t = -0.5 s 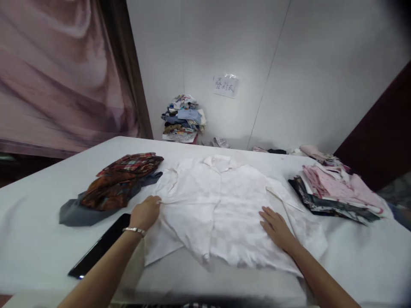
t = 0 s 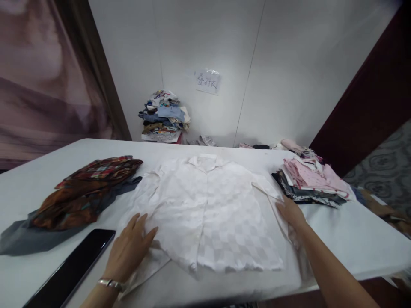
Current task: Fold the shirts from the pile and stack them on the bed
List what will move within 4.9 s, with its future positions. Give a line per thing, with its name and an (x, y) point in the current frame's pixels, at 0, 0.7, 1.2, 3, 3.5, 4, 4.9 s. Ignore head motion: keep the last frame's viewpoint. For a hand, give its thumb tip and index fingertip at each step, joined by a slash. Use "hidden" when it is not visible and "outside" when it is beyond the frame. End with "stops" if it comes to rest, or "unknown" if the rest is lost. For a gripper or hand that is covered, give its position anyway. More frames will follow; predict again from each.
white checkered shirt: (209, 214) (200, 211) (193, 206) (221, 213) (208, 121) (215, 173) (214, 192)
left hand: (152, 225)/(145, 215) (212, 267)/(207, 234) (172, 239)/(180, 235) (173, 236)/(177, 239) (157, 154)/(154, 151) (146, 160)/(146, 161) (141, 212)/(153, 202)
right hand: (278, 203)/(280, 197) (241, 191)/(241, 192) (229, 194)/(230, 194) (278, 198)/(272, 201) (291, 99)/(287, 94) (268, 169)/(268, 167) (245, 240)/(241, 221)

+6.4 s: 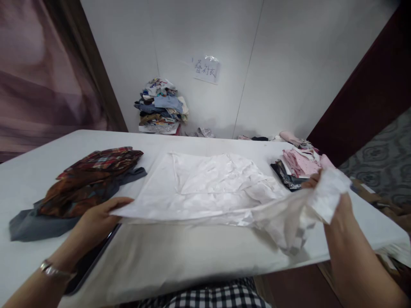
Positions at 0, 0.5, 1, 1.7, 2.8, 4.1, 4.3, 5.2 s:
white checkered shirt: (218, 190) (208, 182) (206, 183) (208, 189) (217, 187) (220, 184) (216, 185) (212, 189)
left hand: (122, 212)/(132, 203) (159, 176)/(151, 175) unknown
right hand: (324, 167)/(322, 179) (265, 161)/(267, 160) (270, 199)/(268, 201) (280, 197)/(281, 203) (261, 198)/(257, 198) (256, 201)/(249, 197) (257, 198)/(253, 191) (265, 199)/(266, 199)

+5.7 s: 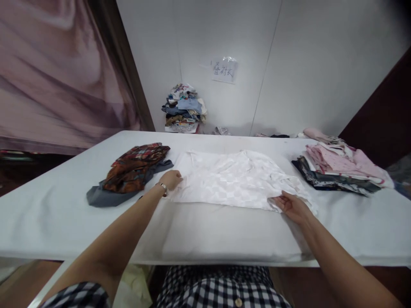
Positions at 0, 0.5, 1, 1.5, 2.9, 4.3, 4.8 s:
left hand: (181, 179)/(180, 178) (187, 176)/(185, 173) (186, 193)/(195, 190) (199, 179)/(198, 176) (172, 164)/(172, 167) (193, 171)/(191, 166) (196, 156)/(197, 154)
right hand: (279, 194)/(283, 193) (286, 204)/(284, 205) (290, 209)/(282, 201) (273, 192)/(268, 183) (259, 159)/(259, 161) (264, 149)/(264, 149) (276, 132)/(271, 133)

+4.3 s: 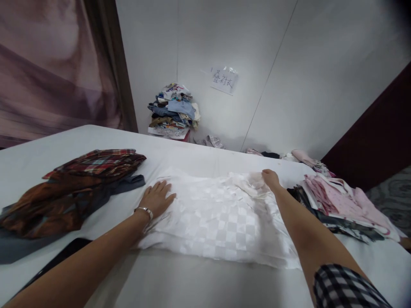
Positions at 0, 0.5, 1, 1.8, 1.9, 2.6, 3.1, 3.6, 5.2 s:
white checkered shirt: (218, 218) (216, 218) (225, 216) (222, 230) (225, 231) (227, 225) (220, 229) (220, 226) (223, 225)
left hand: (173, 195)/(171, 186) (179, 174)/(182, 171) (175, 162)/(178, 163) (149, 207)/(156, 205) (149, 208)/(156, 206) (148, 217)/(155, 215) (186, 221)/(185, 207) (195, 209)/(195, 208) (180, 177)/(179, 171)
right hand: (261, 173)/(260, 172) (275, 156)/(270, 156) (292, 158)/(289, 155) (320, 260)/(326, 247) (343, 266)/(344, 253) unknown

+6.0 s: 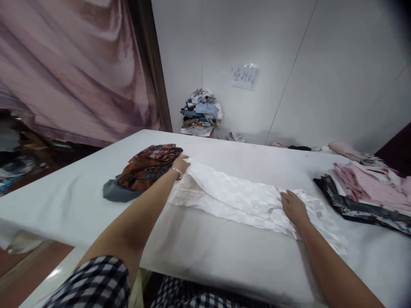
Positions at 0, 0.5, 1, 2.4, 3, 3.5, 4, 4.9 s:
white checkered shirt: (244, 202) (241, 200) (231, 196) (254, 204) (261, 207) (280, 212) (275, 208) (267, 205)
right hand: (283, 197)/(281, 194) (283, 197)/(280, 193) (273, 193)/(273, 185) (241, 205)/(242, 195) (240, 205)/(241, 196) (257, 192)/(257, 186) (258, 192)/(260, 184) (250, 200)/(248, 193)

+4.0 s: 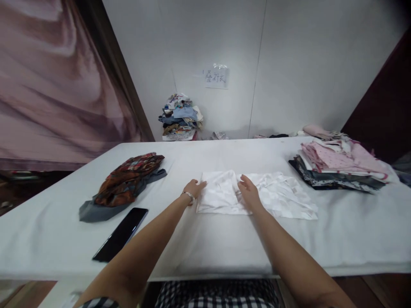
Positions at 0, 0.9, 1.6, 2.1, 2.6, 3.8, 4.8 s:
white checkered shirt: (257, 194) (249, 193) (248, 194) (225, 196) (247, 191) (241, 192) (246, 198)
left hand: (206, 183)/(197, 182) (208, 184)/(202, 184) (207, 188)/(205, 188) (183, 188)/(181, 191) (237, 171)/(235, 174) (219, 190)/(216, 182) (240, 177)/(236, 168)
right hand: (240, 183)/(241, 175) (232, 191)/(231, 185) (222, 200)/(226, 191) (205, 199)/(208, 190) (260, 180)/(249, 181) (247, 200)/(249, 186) (257, 208)/(253, 212)

